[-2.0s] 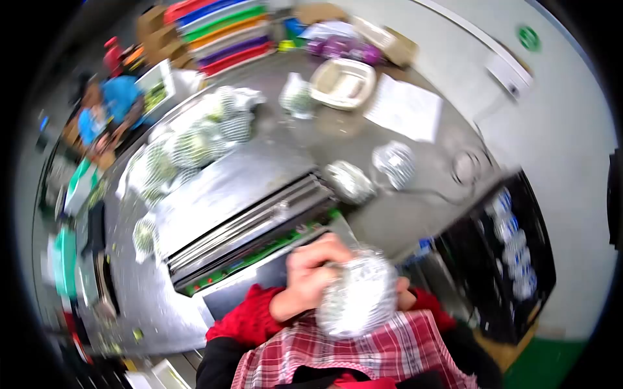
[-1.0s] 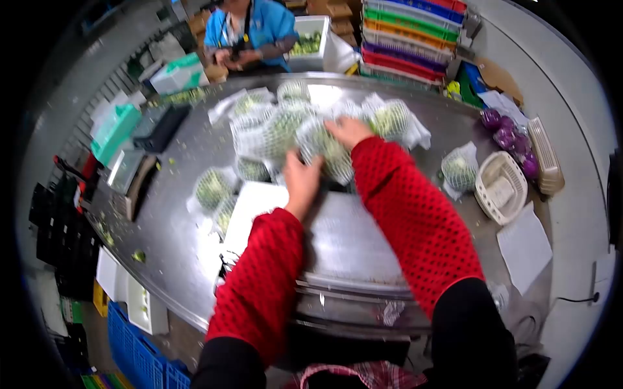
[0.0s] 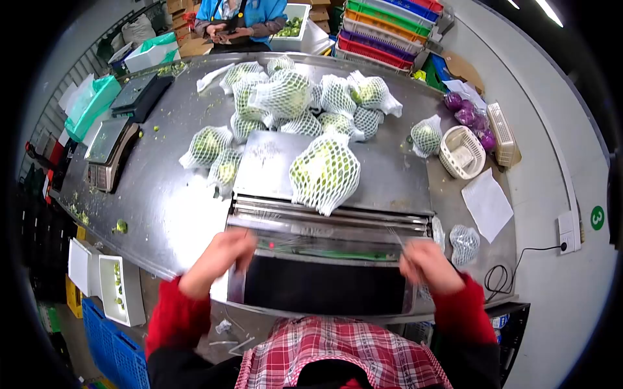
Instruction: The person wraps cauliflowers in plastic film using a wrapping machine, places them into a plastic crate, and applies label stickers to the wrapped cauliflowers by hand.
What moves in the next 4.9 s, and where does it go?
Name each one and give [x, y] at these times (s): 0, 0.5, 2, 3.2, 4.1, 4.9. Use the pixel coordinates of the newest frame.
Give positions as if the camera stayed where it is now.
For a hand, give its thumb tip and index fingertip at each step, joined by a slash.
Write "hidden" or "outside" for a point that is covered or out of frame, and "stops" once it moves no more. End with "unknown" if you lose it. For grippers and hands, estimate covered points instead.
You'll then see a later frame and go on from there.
cauliflower in foam net: [324, 173] [325, 172] [314, 325] [355, 236] [337, 168] [334, 164]
clear plastic film: [326, 238] [325, 184] [326, 278] [380, 186] [381, 285] hidden
left hand: [254, 233]/[249, 248] [294, 160]/[305, 144] [300, 346]/[286, 303] [321, 246]/[320, 247] [320, 197]/[319, 177] [280, 221]/[274, 229]
right hand: [407, 243]/[411, 259] [362, 164]/[358, 152] [348, 344]/[344, 303] [419, 170]/[414, 159] [425, 297]/[422, 289] [389, 228]/[395, 238]

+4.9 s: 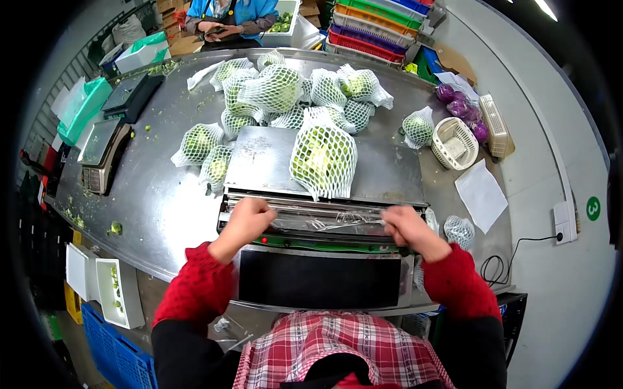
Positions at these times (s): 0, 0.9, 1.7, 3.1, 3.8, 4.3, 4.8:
cauliflower in foam net: [323, 158] [323, 158] [327, 159] [311, 322] [392, 320] [483, 274] [468, 270]
clear plastic film: [329, 218] [326, 234] [327, 168] [312, 322] [391, 320] [480, 275] hidden
left hand: [271, 216]/[266, 225] [219, 214]/[220, 232] [301, 156]/[318, 141] [279, 321]/[275, 321] [387, 332]/[386, 299] [408, 303]/[408, 290] [413, 272]/[411, 258]
right hand: [381, 220]/[387, 230] [421, 272]/[416, 289] [353, 156]/[344, 138] [357, 323]/[354, 326] [413, 327]/[400, 302] [460, 259]/[476, 245] [450, 226]/[448, 228]

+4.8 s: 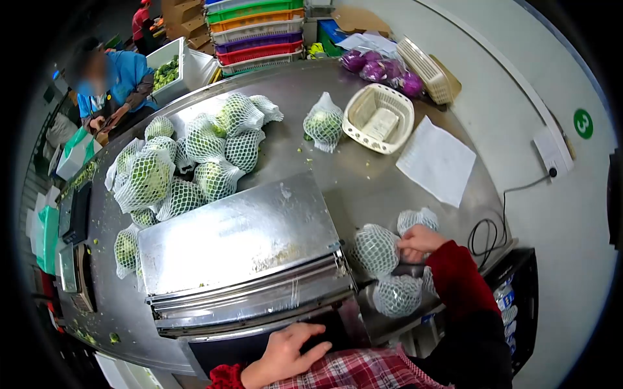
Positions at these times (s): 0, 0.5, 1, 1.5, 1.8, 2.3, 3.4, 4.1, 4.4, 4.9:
cauliflower in foam net: [323, 124] [316, 127] [289, 112] [189, 268] [183, 255] [183, 255] [243, 362] [292, 375] outside [408, 318]
clear plastic film: hidden hidden hidden hidden [230, 313] [175, 350] [246, 361] [293, 375] outside [407, 312]
left hand: [328, 347]/[324, 330] [298, 320]/[293, 307] [274, 248]/[248, 218] [175, 256]/[176, 236] [172, 310]/[160, 318] [115, 342]/[129, 353] outside/[228, 362] [278, 377]/[277, 383] outside outside/[358, 359]
right hand: [398, 236]/[399, 235] [308, 124]/[322, 104] [306, 102]/[299, 106] [216, 287]/[233, 273] [299, 288]/[322, 282] [281, 310]/[284, 324] [284, 359]/[281, 359] [310, 370]/[310, 369] outside [435, 304]/[413, 296]

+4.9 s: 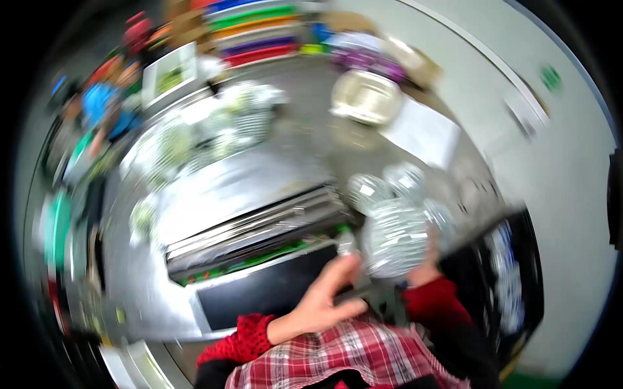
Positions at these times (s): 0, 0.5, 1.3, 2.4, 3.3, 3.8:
cauliflower in foam net: [396, 237] hidden hidden [443, 187] stops
cauliflower in foam net: [170, 148] [170, 148] [204, 186] [221, 197] [218, 208] [253, 296]
clear plastic film: hidden hidden hidden [239, 243] [221, 216] [255, 295]
left hand: [357, 299]/[350, 260] [188, 180]/[169, 172] [182, 163]/[181, 166] [192, 264]/[193, 277] [198, 220]/[198, 193] [222, 314]/[237, 307]
right hand: [421, 226]/[400, 222] [424, 151]/[433, 145] [202, 157]/[207, 153] [302, 221]/[314, 230] [242, 192]/[216, 174] [288, 294]/[276, 284]

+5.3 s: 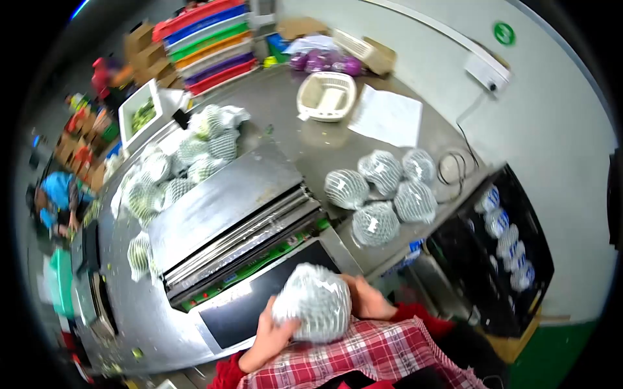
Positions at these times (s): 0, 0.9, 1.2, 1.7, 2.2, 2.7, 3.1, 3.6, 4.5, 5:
cauliflower in foam net: [313, 302] hidden hidden hidden [324, 158] stops
cauliflower in foam net: [208, 121] [208, 123] [215, 122] [202, 195] [191, 206] [194, 207] [194, 207] [195, 206] [250, 299] [307, 327]
clear plastic film: hidden [237, 245] [237, 245] [235, 248] [233, 250] [231, 253] [190, 252] [199, 214] [251, 302] [306, 327]
left hand: [308, 324]/[295, 294] [182, 198]/[176, 196] [183, 197]/[176, 196] [190, 209]/[182, 203] [194, 230]/[190, 227] [191, 273]/[182, 287] [148, 281]/[154, 291] [178, 222]/[180, 206] [218, 331]/[229, 335] [292, 332]/[293, 328]
right hand: [339, 286]/[321, 279] [208, 114]/[220, 100] [220, 115]/[226, 105] [187, 176]/[181, 165] [202, 208]/[182, 190] [274, 219]/[292, 214] [250, 184]/[255, 195] [221, 186]/[196, 184] [288, 273]/[285, 277] [316, 326]/[314, 320]

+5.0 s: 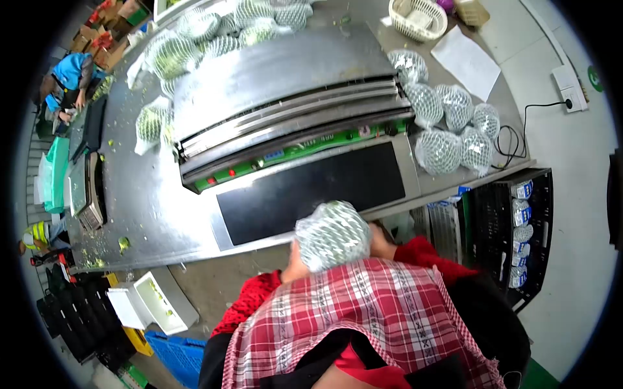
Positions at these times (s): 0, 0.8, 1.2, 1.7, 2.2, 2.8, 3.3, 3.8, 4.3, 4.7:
cauliflower in foam net: [333, 236] [437, 211] [524, 139] [516, 147] stops
clear plastic film: [333, 236] [439, 211] [521, 138] hidden hidden hidden hidden hidden hidden hidden
strip of blue label stickers: hidden [444, 192] [444, 192] [454, 205] [461, 214] [464, 222] [458, 213] [433, 234] [447, 206] [451, 193]
blue and white label sticker: hidden hidden hidden [463, 198] [476, 198] [481, 170] [483, 150] stops
blue and white label sticker: hidden hidden hidden hidden hidden [475, 212] [469, 210] [441, 160] [441, 155] [441, 155]
blue and white label sticker: hidden hidden hidden hidden hidden hidden hidden [439, 226] [460, 199] [461, 183]
left hand: [316, 238]/[316, 234] [440, 219]/[426, 186] [451, 213]/[439, 201] [459, 198]/[460, 204] [472, 216]/[470, 213] [480, 220]/[477, 212] [472, 219]/[469, 212] [449, 238]/[444, 232] [462, 220]/[458, 208] [460, 197]/[455, 194]
right hand: [346, 238]/[345, 231] [462, 218]/[443, 194] [529, 141]/[526, 136] [494, 185]/[495, 171] [488, 189]/[487, 183] [464, 161]/[466, 136] [481, 209]/[478, 202] [443, 167]/[437, 139] [465, 199]/[456, 184] [470, 166]/[470, 156]

